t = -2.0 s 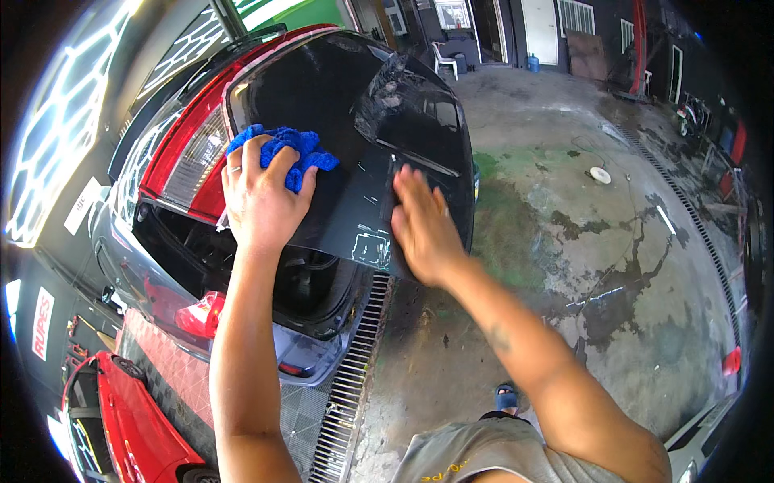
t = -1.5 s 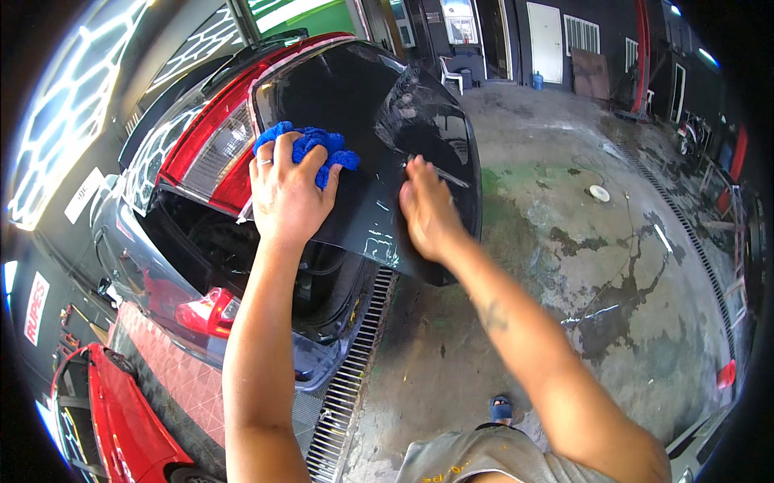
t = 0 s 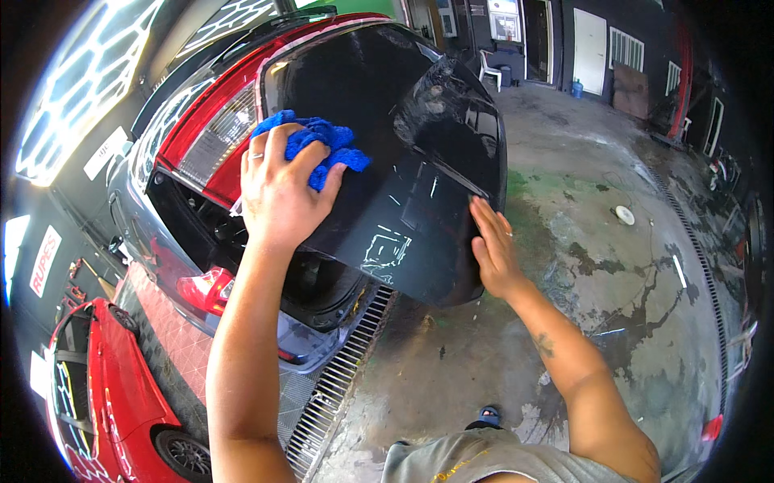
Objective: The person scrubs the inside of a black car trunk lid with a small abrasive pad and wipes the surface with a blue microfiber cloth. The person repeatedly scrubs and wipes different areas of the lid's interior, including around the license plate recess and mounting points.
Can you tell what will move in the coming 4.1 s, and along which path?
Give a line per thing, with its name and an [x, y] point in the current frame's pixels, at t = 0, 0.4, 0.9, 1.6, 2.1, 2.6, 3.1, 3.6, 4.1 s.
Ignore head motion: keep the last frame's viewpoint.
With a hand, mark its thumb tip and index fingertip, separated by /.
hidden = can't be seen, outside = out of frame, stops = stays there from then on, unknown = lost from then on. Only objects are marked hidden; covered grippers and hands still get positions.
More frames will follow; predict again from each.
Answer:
blue microfiber cloth: [314, 145] [312, 147] [308, 154] [312, 149] [315, 144] [352, 115] [306, 138] [301, 142] [316, 133]
gray abrasive pad: [481, 237] [485, 225] [497, 228] [385, 239] [510, 232] [540, 364] [534, 274] [490, 248] [486, 223]
left hand: [336, 166]/[322, 153] [324, 170]/[312, 154] [324, 172]/[311, 157] [327, 171]/[316, 156] [329, 170]/[319, 153] [361, 135]/[365, 118] [316, 157]/[303, 145] [310, 162]/[300, 150] [323, 157]/[314, 143]
right hand: [474, 239]/[474, 205] [464, 231]/[459, 192] [488, 229]/[481, 201] [370, 237]/[387, 192] [520, 246]/[513, 226] [544, 361]/[548, 354] [533, 279]/[534, 266] [479, 263]/[480, 224] [467, 243]/[465, 202]

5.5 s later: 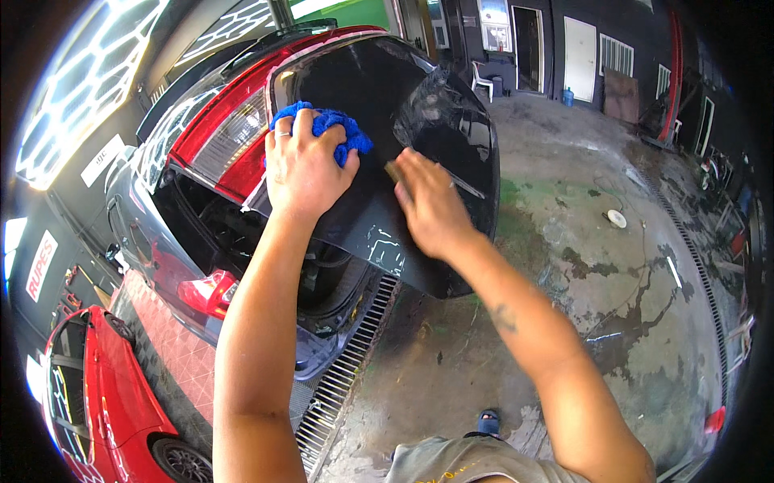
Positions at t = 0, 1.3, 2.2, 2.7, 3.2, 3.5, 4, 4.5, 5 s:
gray abrasive pad: [405, 181] [364, 265] [421, 185] [400, 287] [435, 262] [426, 298] [479, 264] [498, 229] [445, 305]
left hand: [348, 152]/[337, 135] [347, 150]/[334, 131] [345, 150]/[333, 132] [340, 154]/[330, 135] [341, 149]/[329, 132] [337, 153]/[325, 137] [334, 153]/[323, 138] [329, 152]/[319, 137] [325, 151]/[313, 136]
right hand: [400, 203]/[397, 167] [384, 296]/[354, 248] [398, 204]/[407, 173] [396, 282]/[400, 241] [429, 272]/[436, 237] [419, 306]/[428, 264] [469, 273]/[473, 244] [483, 242]/[486, 222] [455, 324]/[432, 297]

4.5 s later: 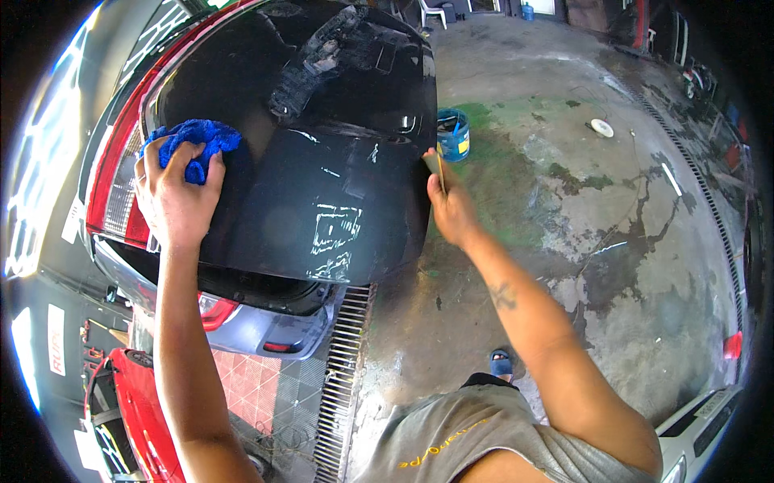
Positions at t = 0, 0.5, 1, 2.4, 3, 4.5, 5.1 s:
blue microfiber cloth: [193, 147] [191, 155] [195, 151] [197, 147] [200, 156] [203, 166] [195, 189]
gray abrasive pad: [439, 173] [388, 278] [394, 281] [424, 250] [288, 268] [423, 108] hidden
left hand: [207, 162]/[191, 153] [204, 162]/[187, 154] [208, 162]/[191, 152] [221, 156]/[204, 143] [218, 172]/[204, 161] [210, 187]/[202, 169] [195, 198]/[184, 170]
right hand: [421, 193]/[424, 167] [410, 294]/[366, 277] [401, 291]/[358, 284] [402, 265]/[385, 222] [279, 280]/[269, 227] [419, 113]/[414, 108] [602, 383]/[608, 379]

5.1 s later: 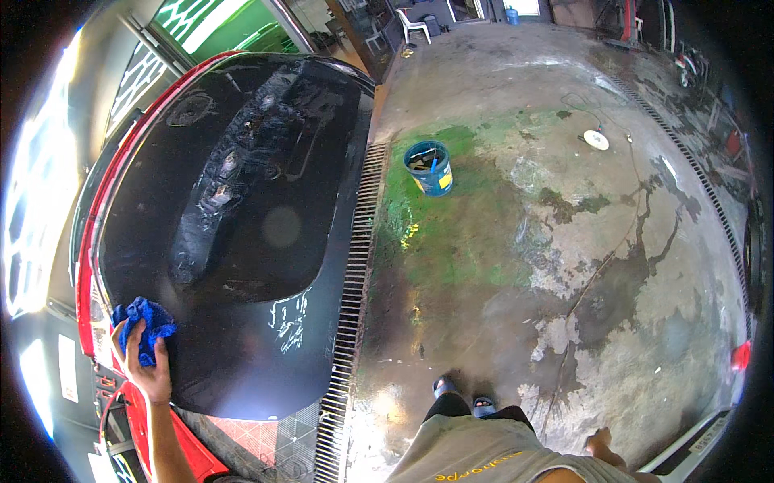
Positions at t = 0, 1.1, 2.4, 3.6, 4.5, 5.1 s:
blue microfiber cloth: [144, 326] [148, 356] [251, 256] [250, 255] [247, 258] [250, 266]
gray abrasive pad: hidden [514, 230] [338, 217] [318, 206] [310, 231] [344, 209]
left hand: [147, 333]/[131, 313] [159, 366]/[145, 357] [271, 263]/[256, 256] [272, 262]/[257, 256] [272, 263]/[259, 259] [273, 269]/[259, 263]
right hand: [579, 437]/[587, 432] [509, 225]/[510, 225] [342, 209]/[316, 202] [333, 203]/[304, 194] [327, 226]/[301, 217] [355, 197]/[336, 197]

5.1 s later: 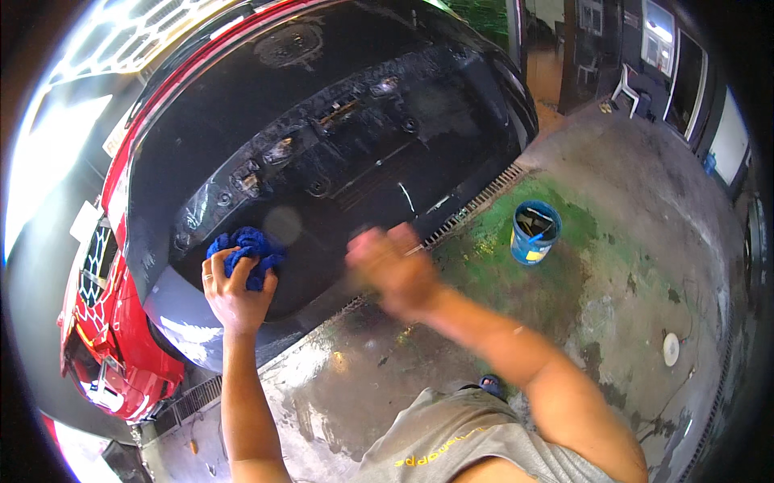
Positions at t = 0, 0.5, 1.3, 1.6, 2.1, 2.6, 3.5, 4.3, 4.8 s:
blue microfiber cloth: [247, 255] [249, 254] [277, 237] [248, 246] [151, 228] [158, 218] [161, 219] [159, 219] [165, 215]
gray abrasive pad: [366, 266] [348, 280] [359, 256] [338, 240] [325, 215] [340, 212] [282, 248] [267, 301] [278, 314]
left hand: [265, 270]/[254, 259] [264, 270]/[253, 260] [297, 250]/[281, 249] [268, 259]/[254, 256] [163, 232]/[151, 237] [169, 222]/[156, 225] [175, 222]/[163, 224] [170, 223]/[157, 224] [178, 219]/[163, 220]
right hand: [387, 261]/[369, 247] [365, 280]/[344, 262] [373, 268]/[356, 237] [339, 248]/[320, 211] [335, 239]/[306, 209] [346, 231]/[308, 206] [290, 275]/[261, 248] [279, 320]/[253, 288] [279, 325]/[251, 293]

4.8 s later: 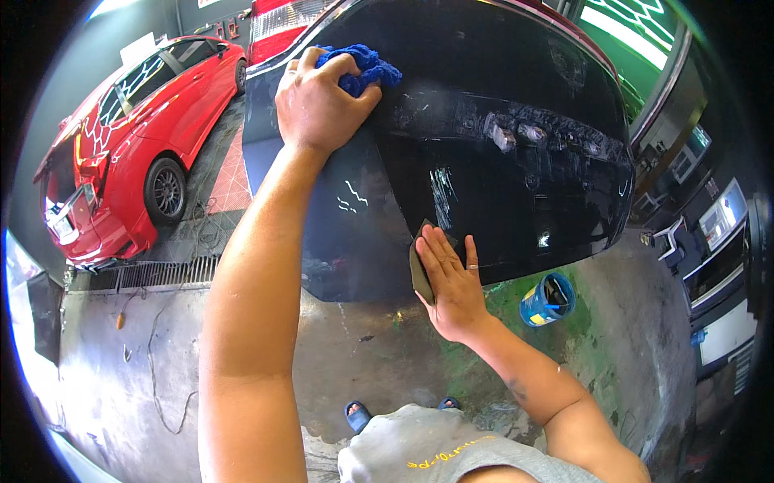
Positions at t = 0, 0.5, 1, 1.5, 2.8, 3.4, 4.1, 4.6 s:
blue microfiber cloth: [357, 69] [353, 93] [554, 214] [587, 211] [502, 197] [561, 208] stops
gray abrasive pad: [427, 261] [507, 313] [609, 242] [573, 220] [415, 243] [393, 223] [361, 188] [398, 248]
left hand: [369, 86]/[347, 72] [367, 118]/[358, 104] [565, 243]/[572, 220] [565, 222]/[557, 176] [417, 256]/[412, 214] [432, 228]/[379, 198] [404, 192]/[346, 159] [426, 227]/[369, 221]
right hand: [409, 271]/[412, 222] [496, 318]/[498, 290] [606, 245]/[604, 228] [577, 217]/[574, 203] [482, 238]/[485, 221] [551, 239]/[563, 229] [549, 240]/[559, 230] [547, 242]/[557, 231]

